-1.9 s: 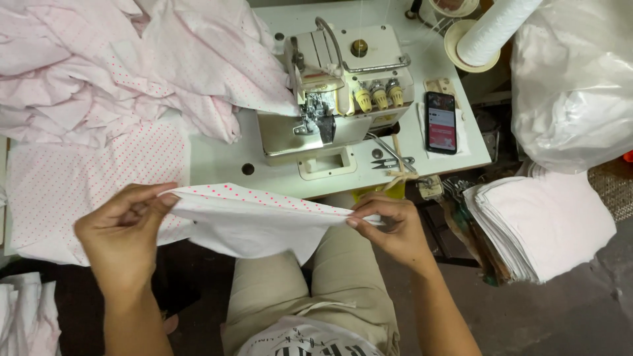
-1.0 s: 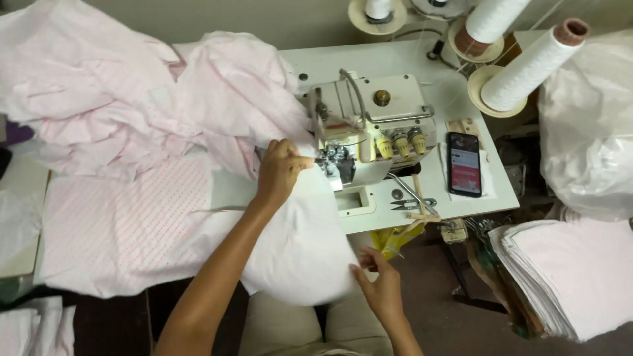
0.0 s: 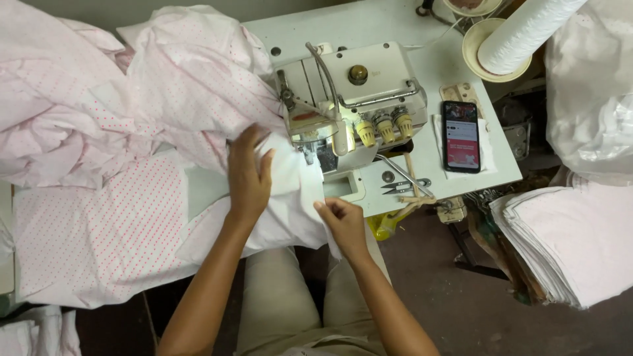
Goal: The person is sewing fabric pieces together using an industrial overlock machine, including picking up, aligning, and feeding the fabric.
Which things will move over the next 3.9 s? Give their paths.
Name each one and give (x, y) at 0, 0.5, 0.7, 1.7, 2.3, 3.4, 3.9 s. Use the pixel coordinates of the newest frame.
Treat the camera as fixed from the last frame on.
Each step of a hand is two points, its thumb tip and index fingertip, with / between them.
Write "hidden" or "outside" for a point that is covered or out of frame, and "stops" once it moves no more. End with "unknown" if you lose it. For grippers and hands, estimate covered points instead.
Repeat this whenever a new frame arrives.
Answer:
pair of pink-dotted fabric pieces: (272, 203) (221, 187) (236, 187) (227, 138) (211, 101) stops
pink-dotted fabric piece: (104, 235) (104, 235) (104, 235) (104, 235) (104, 235) outside (236, 248)
left hand: (271, 148)/(264, 129) (296, 198)/(280, 165) (293, 166)/(278, 137) (192, 166)/(190, 147) (193, 184)/(174, 150) (31, 198)/(24, 210) (276, 191)/(278, 175)
right hand: (315, 204)/(315, 208) (319, 213)/(318, 215) (317, 206)/(314, 211) (323, 186)/(323, 201) (315, 190)/(318, 209) (138, 274)/(134, 267) (305, 258)/(324, 272)

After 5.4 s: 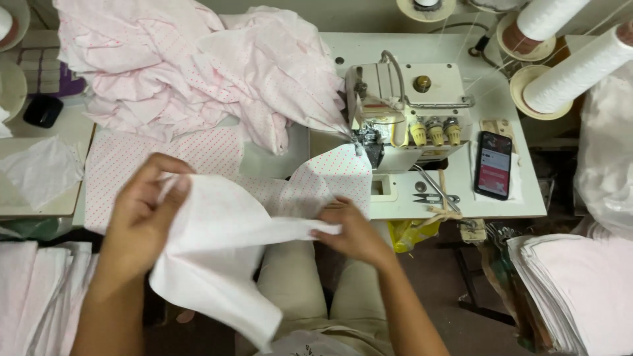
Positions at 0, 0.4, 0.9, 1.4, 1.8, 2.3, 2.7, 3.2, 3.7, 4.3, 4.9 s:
pink-dotted fabric piece: (321, 186) (321, 186) (321, 186) (309, 200) (322, 220) (315, 225) (311, 212) (300, 200) (317, 183) (291, 175) (288, 143)
pink-dotted fabric piece: (218, 247) (305, 205) (326, 201) (317, 206) (321, 230) (313, 239) (310, 217) (299, 202) (317, 183) (290, 176) (288, 144)
left hand: (189, 181)/(191, 182) (325, 174)/(326, 153) (358, 165)/(356, 152) (358, 171)/(348, 166) (271, 196)/(273, 202) (254, 206)/(256, 202) (333, 132)/(336, 135) (360, 179)/(359, 162) (334, 137)/(333, 121) (352, 176)/(344, 147) (328, 114)/(317, 96)
right hand: (311, 234)/(317, 233) (332, 198)/(334, 183) (354, 223)/(353, 219) (360, 220)/(358, 219) (386, 263)/(386, 252) (385, 255)/(390, 251) (363, 233)/(369, 223) (361, 201)/(360, 201) (355, 199)/(355, 201) (356, 213)/(356, 216) (360, 170)/(359, 187)

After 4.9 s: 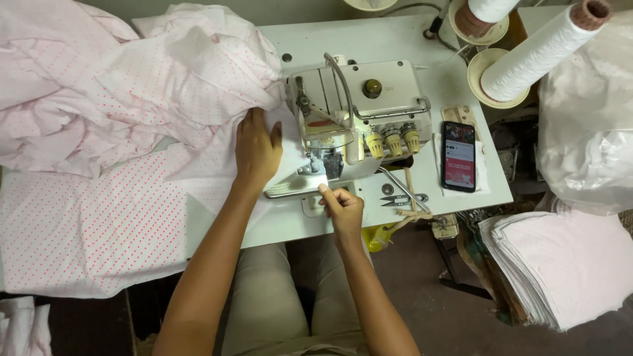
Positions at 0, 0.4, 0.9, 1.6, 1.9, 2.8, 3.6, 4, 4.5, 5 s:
pink-dotted fabric piece: (237, 163) (247, 170) (224, 97) (209, 101) stops
pink-dotted fabric piece: (237, 163) (248, 170) (224, 97) (209, 101) stops
pink-dotted fabric piece: (94, 229) (94, 229) (94, 229) (94, 229) (84, 234) (201, 275) (227, 239) stops
pink-dotted fabric piece: hidden hidden hidden hidden hidden (46, 252) (46, 252) (50, 249) outside (103, 347)
left hand: (278, 126)/(263, 106) (230, 169)/(221, 158) (200, 66)/(178, 34) (188, 186)/(175, 182) (177, 181)/(174, 180) (282, 188)/(280, 188) (164, 185)/(166, 176) (161, 180)/(164, 184) outside (21, 237)/(18, 238)
right hand: (319, 185)/(320, 204) (330, 190)/(328, 204) (322, 193)/(328, 214) (265, 222)/(270, 239) (169, 222)/(169, 191) (276, 260)/(275, 251) (315, 286)/(313, 282) (160, 211)/(154, 186) (115, 253)/(120, 188) (282, 236)/(284, 215)

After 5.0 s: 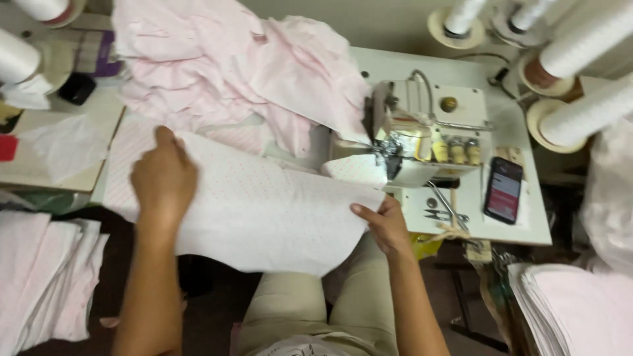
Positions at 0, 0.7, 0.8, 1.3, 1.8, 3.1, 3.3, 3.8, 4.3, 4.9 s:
pink-dotted fabric piece: (351, 171) (351, 171) (351, 171) (339, 195) (359, 249) (360, 190) (359, 191) (348, 182) (327, 152) (331, 145)
pink-dotted fabric piece: (262, 213) (347, 207) (353, 208) (346, 201) (361, 267) (360, 192) (361, 190) (351, 182) (328, 152) (332, 144)
left hand: (178, 146)/(171, 148) (367, 171)/(358, 173) (380, 164)/(369, 166) (364, 173)/(364, 170) (274, 201)/(276, 198) (394, 180)/(395, 165) (366, 160)/(370, 147) (294, 177)/(295, 152) (371, 152)/(370, 126) (331, 146)/(325, 134)
right hand: (349, 208)/(354, 192) (352, 246)/(349, 240) (365, 234)/(384, 255) (360, 232)/(360, 231) (410, 279)/(410, 271) (403, 200)/(402, 199) (389, 212)/(390, 210) (377, 195)/(378, 196) (380, 190)/(377, 196) (393, 184)/(384, 201)

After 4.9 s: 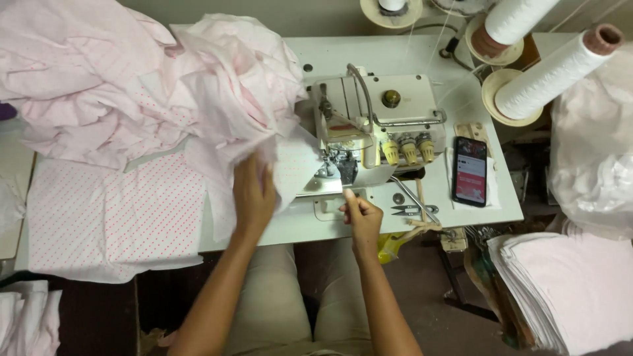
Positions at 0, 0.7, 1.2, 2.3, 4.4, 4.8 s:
pink-dotted fabric piece: (262, 168) (257, 106) stops
pink-dotted fabric piece: (262, 168) (257, 106) stops
pink-dotted fabric piece: (114, 216) (114, 216) (114, 216) (265, 244) (238, 250) (238, 250)
pink-dotted fabric piece: hidden hidden hidden (99, 226) outside outside
left hand: (269, 165)/(259, 152) (224, 82)/(205, 47) (173, 159)/(176, 162) (308, 163)/(303, 160) outside (61, 319)/(78, 315)
right hand: (346, 191)/(341, 211) (334, 202)/(342, 225) (299, 226)/(301, 241) (317, 264)/(318, 274) (184, 200)/(191, 175) (192, 297)/(171, 262)

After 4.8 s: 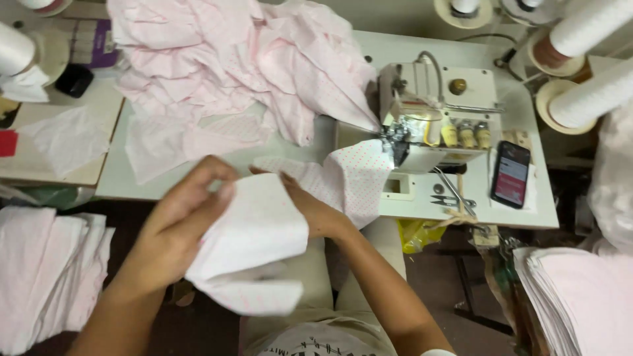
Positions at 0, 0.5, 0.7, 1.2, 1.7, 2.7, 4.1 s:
pink-dotted fabric piece: (341, 178) (341, 178) (341, 178) (341, 178) (341, 178) (378, 202) (336, 187)
pink-dotted fabric piece: (252, 237) (316, 244) (332, 244) (346, 233) (360, 199) (413, 215) (370, 171)
left hand: (221, 191)/(228, 193) (276, 239)/(270, 219) (336, 246)/(339, 201) (307, 183)/(310, 185) (383, 156)/(372, 145) (328, 168)/(329, 165) (386, 168)/(389, 153)
right hand: (270, 227)/(255, 195) (341, 220)/(334, 208) (332, 217)/(328, 215) (343, 269)/(342, 266) (374, 211)/(379, 212) (430, 230)/(429, 230) (384, 194)/(384, 192)

